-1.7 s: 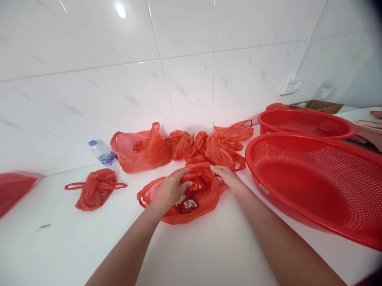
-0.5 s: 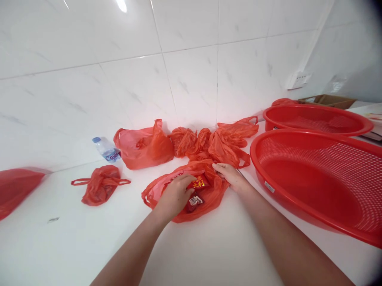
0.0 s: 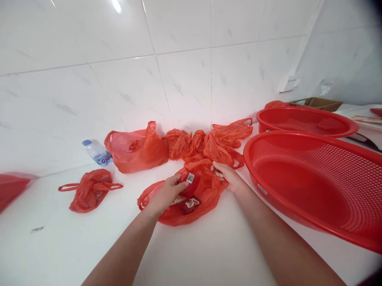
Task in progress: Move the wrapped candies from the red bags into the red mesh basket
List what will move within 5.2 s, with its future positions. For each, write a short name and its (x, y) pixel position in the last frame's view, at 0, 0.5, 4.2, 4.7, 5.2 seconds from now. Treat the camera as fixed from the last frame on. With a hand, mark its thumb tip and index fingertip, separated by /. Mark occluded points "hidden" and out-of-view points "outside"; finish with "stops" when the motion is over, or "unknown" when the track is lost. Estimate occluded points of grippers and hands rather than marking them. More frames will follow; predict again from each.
red candy packet with gold lettering: (190, 184) (199, 182) stops
left hand: (188, 183)/(192, 181) (188, 183)/(190, 171) (158, 191)/(151, 182) (165, 188)/(169, 190) (197, 197)/(200, 187)

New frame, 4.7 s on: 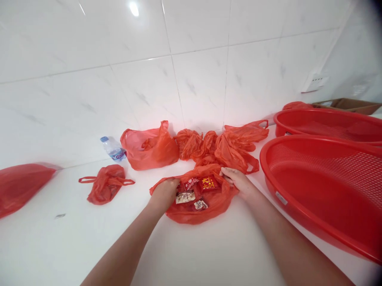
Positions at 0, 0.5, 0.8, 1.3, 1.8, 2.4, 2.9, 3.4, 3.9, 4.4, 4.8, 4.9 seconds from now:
red plastic bag of wrapped candies: (196, 195) (195, 194) (197, 195) (195, 197) (189, 203) (185, 210) (170, 224) (191, 236) (185, 195) (187, 189) (189, 199) (188, 199)
left hand: (175, 188)/(179, 191) (208, 200)/(211, 190) (195, 210)/(200, 208) (159, 203)/(151, 186) (148, 193)/(147, 185) (143, 210)/(141, 189) (90, 181)/(90, 161) outside/(145, 232) unknown
right hand: (222, 168)/(222, 177) (223, 168)/(223, 176) (227, 167)/(224, 172) (228, 169)/(235, 175) (235, 197)/(239, 198) (240, 198)/(241, 196) (258, 161)/(258, 156) (235, 244)/(242, 186) (210, 173)/(210, 160) (205, 177)/(205, 174) (216, 171)/(208, 174) (217, 171)/(209, 174)

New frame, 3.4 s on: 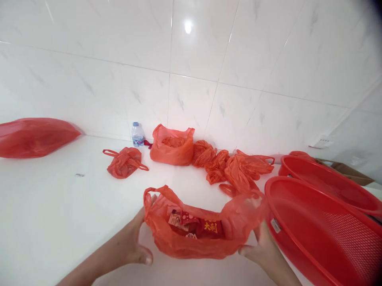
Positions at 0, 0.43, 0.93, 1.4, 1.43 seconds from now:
red plastic bag of wrapped candies: (200, 228) (203, 193) (197, 191) (198, 200) (197, 199)
right hand: (234, 246)/(248, 204) (231, 183)/(230, 173) (215, 186)/(213, 184) (228, 185)/(218, 185) (228, 184)/(218, 186)

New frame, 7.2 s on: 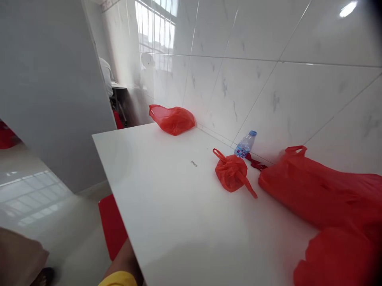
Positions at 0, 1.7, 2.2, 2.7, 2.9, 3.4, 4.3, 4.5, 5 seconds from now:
red plastic bag of wrapped candies: (337, 258) (337, 258) (337, 258) outside outside outside outside outside outside

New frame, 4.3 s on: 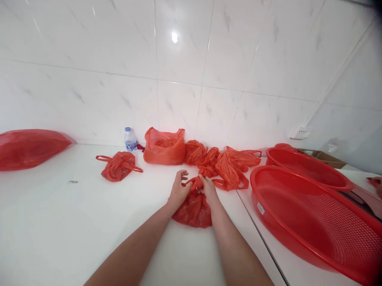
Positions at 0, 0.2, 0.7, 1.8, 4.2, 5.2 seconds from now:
red plastic bag of wrapped candies: (194, 207) (196, 209) (189, 209) (188, 201) (78, 192) (81, 191)
small knotted red plastic bag: (119, 166) (119, 166) (119, 166) (119, 166) (38, 213) (80, 186)
empty red plastic bag: (207, 169) (207, 169) (207, 169) (207, 169) (202, 171) (170, 171)
crumpled red plastic bag: (213, 156) (213, 156) (213, 156) (213, 156) (208, 160) (212, 172)
left hand: (195, 185)/(189, 174) (199, 198)/(199, 183) (186, 184)/(186, 182) (167, 207)/(161, 210) (89, 206)/(89, 185) (159, 177)/(159, 177)

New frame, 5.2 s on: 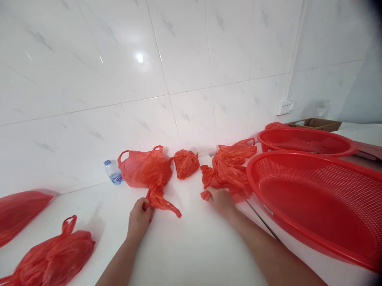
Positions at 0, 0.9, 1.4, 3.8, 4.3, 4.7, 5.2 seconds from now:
empty red plastic bag: (159, 197) (180, 207) (176, 205) (170, 221) (180, 230) (178, 232) (183, 220)
crumpled red plastic bag: (208, 179) (203, 161) stops
left hand: (150, 207)/(150, 207) (176, 209)/(174, 197) (170, 211)/(171, 210) (187, 230)/(179, 235) unknown
right hand: (207, 193)/(207, 195) (189, 204)/(186, 209) (188, 207)/(189, 195) unknown

